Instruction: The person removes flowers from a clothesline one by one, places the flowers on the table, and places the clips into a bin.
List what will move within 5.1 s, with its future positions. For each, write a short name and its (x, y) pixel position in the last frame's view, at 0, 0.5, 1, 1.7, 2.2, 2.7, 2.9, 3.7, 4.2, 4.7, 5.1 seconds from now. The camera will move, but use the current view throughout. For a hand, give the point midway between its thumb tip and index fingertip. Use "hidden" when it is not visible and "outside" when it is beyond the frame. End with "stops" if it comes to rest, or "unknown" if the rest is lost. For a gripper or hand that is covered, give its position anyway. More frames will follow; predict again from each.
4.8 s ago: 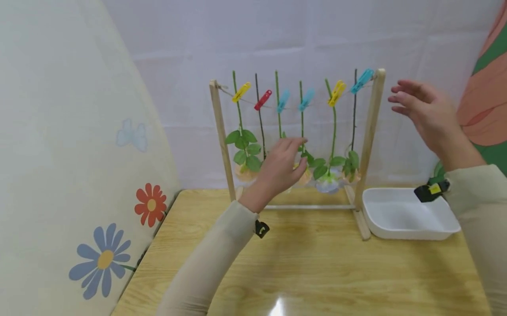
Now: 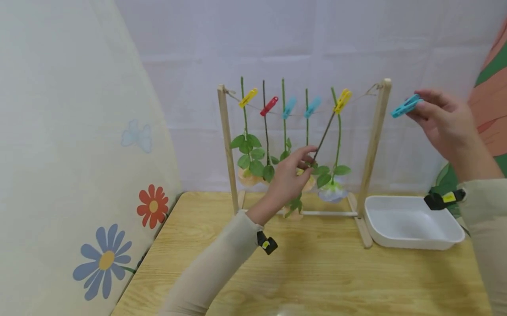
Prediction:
peach rose with dark stem: (312, 164) (305, 169) (310, 191) (326, 206) (322, 208) (320, 215) (321, 215) (310, 223) (314, 226) (316, 230) (303, 236)
teal clothespin: (406, 106) (410, 127) (411, 147) (412, 168) (410, 183) (406, 195) (404, 199) (402, 209) (406, 213) (407, 217) (399, 230)
left hand: (299, 158) (288, 172) (285, 188) (284, 205) (284, 213) (286, 219) (286, 221) (283, 226) (285, 228) (285, 231) (290, 232)
right hand: (394, 101) (397, 122) (397, 141) (393, 161) (391, 177) (385, 188) (385, 191) (383, 201) (383, 204) stops

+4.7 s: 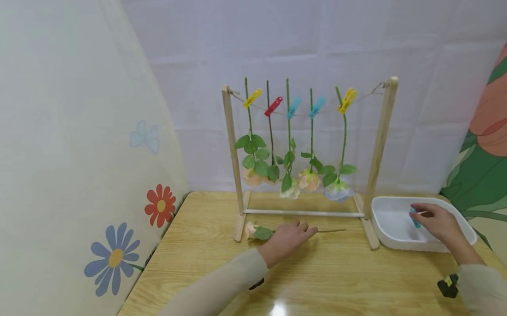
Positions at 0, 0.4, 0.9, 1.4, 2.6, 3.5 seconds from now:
peach rose with dark stem: (317, 232) (304, 238) stops
teal clothespin: (415, 218) (406, 231) stops
left hand: (290, 231) (295, 232) (302, 218) (304, 196) (312, 159) (318, 144)
right hand: (391, 208) (388, 205) (382, 186) (376, 164) (356, 114) (340, 93)

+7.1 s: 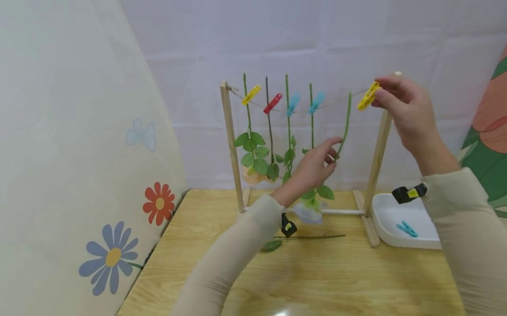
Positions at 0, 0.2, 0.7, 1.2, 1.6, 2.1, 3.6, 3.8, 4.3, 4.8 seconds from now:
pale blue rose: (334, 162) (328, 166) (321, 172) (317, 179) (314, 185) (311, 193) (294, 215) (294, 216) (294, 220) (294, 223)
yellow clothespin: (368, 96) (373, 103) (387, 114) (391, 129) (390, 143) (394, 157) (403, 182) (404, 185) (406, 191) (405, 195)
left hand: (322, 152) (317, 155) (311, 163) (306, 172) (304, 178) (298, 188) (296, 214) (297, 216) (297, 219) (297, 224)
right hand: (357, 91) (362, 98) (373, 110) (377, 125) (374, 139) (379, 153) (385, 176) (386, 179) (388, 185) (389, 190)

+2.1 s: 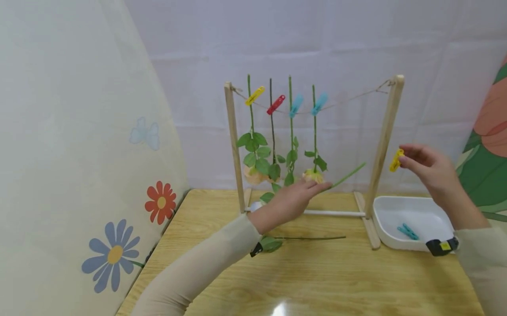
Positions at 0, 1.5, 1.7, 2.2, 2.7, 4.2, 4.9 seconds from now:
pale blue rose: (313, 194) (295, 215) (295, 216) (295, 220) (295, 223) (295, 231) (295, 232)
yellow clothespin: (396, 160) (404, 184) (405, 187) (406, 193) (405, 197) (406, 203) (405, 204)
left hand: (300, 189) (297, 214) (298, 217) (298, 219) (298, 224) (291, 233) (295, 225)
right hand: (381, 155) (386, 178) (387, 181) (389, 187) (390, 192) (392, 199) (389, 198)

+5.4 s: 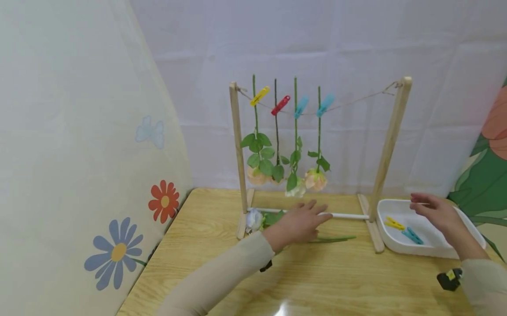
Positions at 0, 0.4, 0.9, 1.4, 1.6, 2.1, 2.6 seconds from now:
left hand: (308, 223) (309, 209) (303, 189) (301, 172) (301, 166) (297, 153) (298, 141)
right hand: (391, 197) (385, 181) (372, 161) (360, 143) (356, 137) (349, 124) (343, 111)

